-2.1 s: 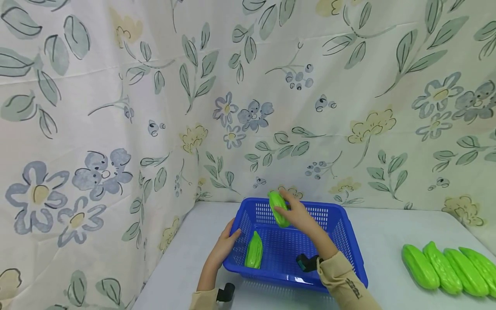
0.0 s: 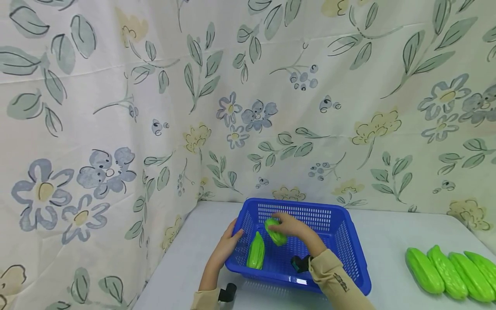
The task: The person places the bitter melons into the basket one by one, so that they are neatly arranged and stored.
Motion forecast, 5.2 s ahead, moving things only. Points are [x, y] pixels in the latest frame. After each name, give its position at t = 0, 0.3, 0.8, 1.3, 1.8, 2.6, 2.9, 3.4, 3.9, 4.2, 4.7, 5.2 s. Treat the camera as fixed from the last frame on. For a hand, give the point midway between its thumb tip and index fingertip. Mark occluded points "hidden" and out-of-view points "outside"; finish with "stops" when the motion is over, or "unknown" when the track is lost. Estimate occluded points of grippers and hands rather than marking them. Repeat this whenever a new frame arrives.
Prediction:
green bitter melon: [276, 232] [276, 235] [276, 240] [277, 245] [277, 247] [269, 256] stops
right hand: [269, 224] [268, 230] [268, 234] [267, 241] [268, 242] [267, 243] [267, 242] [269, 241] [274, 232] [276, 223] [283, 214] [303, 206]

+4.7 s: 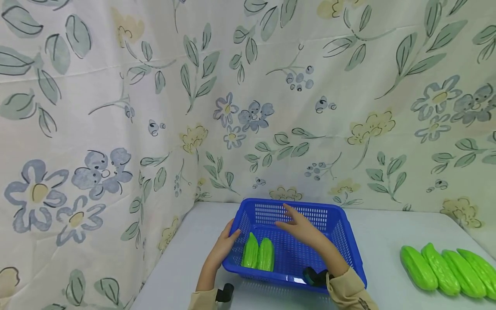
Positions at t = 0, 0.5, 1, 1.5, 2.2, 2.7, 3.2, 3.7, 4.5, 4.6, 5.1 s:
right hand: [280, 214] [299, 206] [315, 204] [326, 204] [346, 210] [357, 214] [370, 219] [382, 224] [409, 235] [412, 237] [418, 244]

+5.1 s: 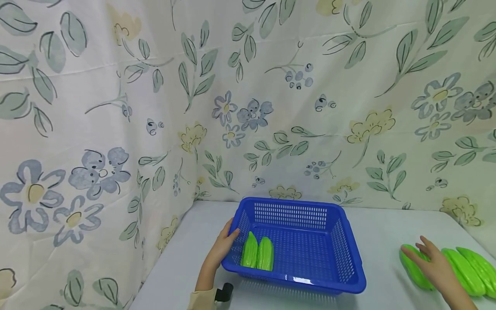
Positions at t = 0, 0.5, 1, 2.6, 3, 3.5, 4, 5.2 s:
green bitter melon: [416, 268] [416, 268] [415, 267] [408, 262] [407, 260] [404, 253] [397, 244] [366, 215]

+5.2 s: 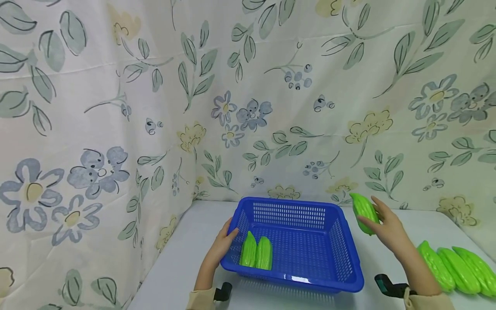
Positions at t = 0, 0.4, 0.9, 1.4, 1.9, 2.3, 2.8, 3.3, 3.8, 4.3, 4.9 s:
green bitter melon: [364, 214] [351, 208] [331, 204] [314, 206] [301, 210] [293, 212] [287, 218] [283, 226] [284, 235] [283, 240] [284, 245]
right hand: [368, 206] [353, 202] [333, 198] [315, 199] [301, 204] [293, 207] [285, 211] [280, 219] [278, 229] [278, 231] [278, 238]

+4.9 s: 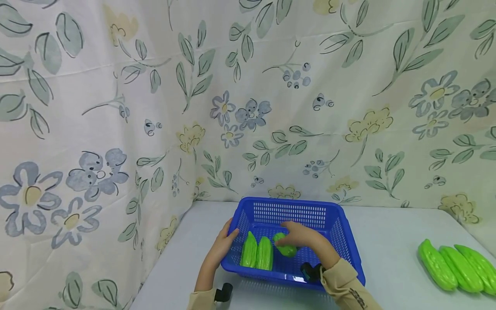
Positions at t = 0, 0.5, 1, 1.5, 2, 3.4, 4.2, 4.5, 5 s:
green bitter melon: [284, 245] [284, 249] [281, 257] stops
right hand: [278, 238] [277, 240] [276, 240] [276, 240] [278, 233] [307, 203] [324, 204] [334, 205] [352, 207]

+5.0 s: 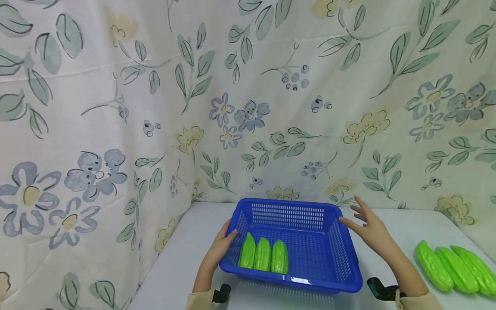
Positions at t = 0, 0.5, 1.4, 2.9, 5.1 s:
right hand: [350, 208] [364, 212] [392, 220] [431, 247] unknown

